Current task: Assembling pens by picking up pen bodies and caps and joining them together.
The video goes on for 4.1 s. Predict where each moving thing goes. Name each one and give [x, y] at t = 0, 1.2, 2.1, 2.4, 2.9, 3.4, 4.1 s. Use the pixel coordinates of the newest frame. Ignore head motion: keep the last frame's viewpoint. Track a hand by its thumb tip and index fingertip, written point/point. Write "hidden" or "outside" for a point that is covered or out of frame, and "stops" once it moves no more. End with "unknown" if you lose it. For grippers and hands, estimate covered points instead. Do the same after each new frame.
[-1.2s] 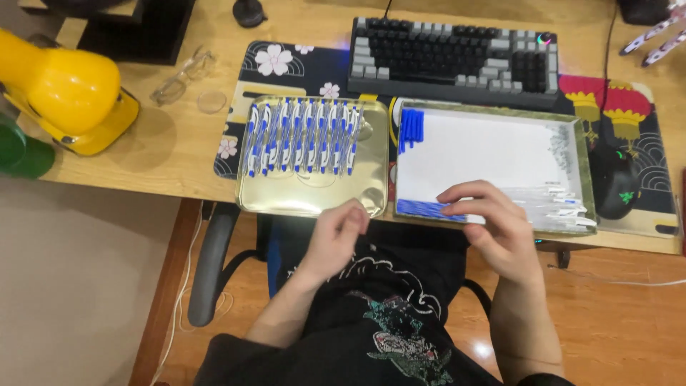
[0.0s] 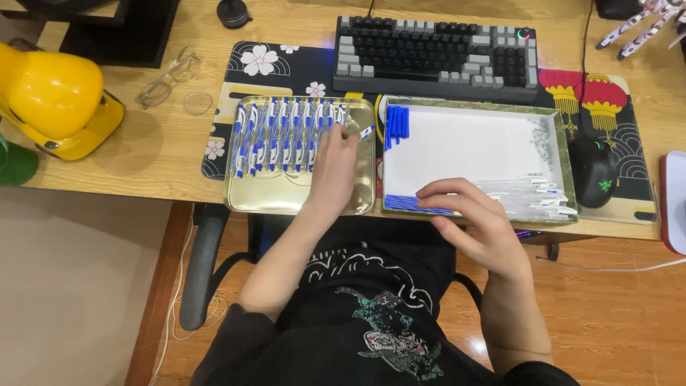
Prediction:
blue and white assembled pen: [352, 142] [344, 130] [338, 136] stops
clear pen barrel with white clip: hidden hidden [482, 168] [440, 187] [423, 190] [387, 214] [369, 230]
left hand: [352, 153]/[358, 142] [345, 138]/[351, 133] [367, 157]/[367, 138] [403, 215]/[406, 186] [388, 209]/[393, 195] [368, 207]/[372, 200] [371, 216]/[377, 215]
right hand: [431, 215]/[418, 203] [461, 188]/[461, 175] [488, 166]/[487, 166] [451, 183]/[450, 163] [451, 187]/[445, 173] [504, 156]/[511, 146] [509, 152]/[518, 144]

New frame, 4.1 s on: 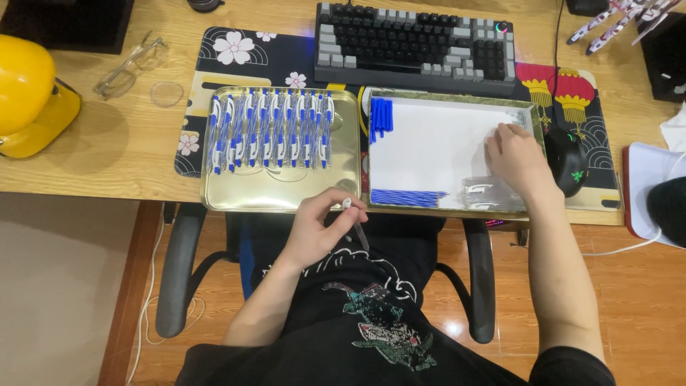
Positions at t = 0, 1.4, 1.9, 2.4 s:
clear pen barrel with white clip: [357, 224] [355, 204] [372, 217] [368, 211]
small metal spring: hidden [492, 131] [386, 204] hidden
left hand: [359, 209]/[364, 208] [366, 207]/[375, 189] [380, 223]/[389, 211] [373, 215]/[380, 204]
right hand: [488, 142]/[496, 134] [497, 138]/[492, 128] [391, 205]/[391, 184] [383, 212]/[384, 196]

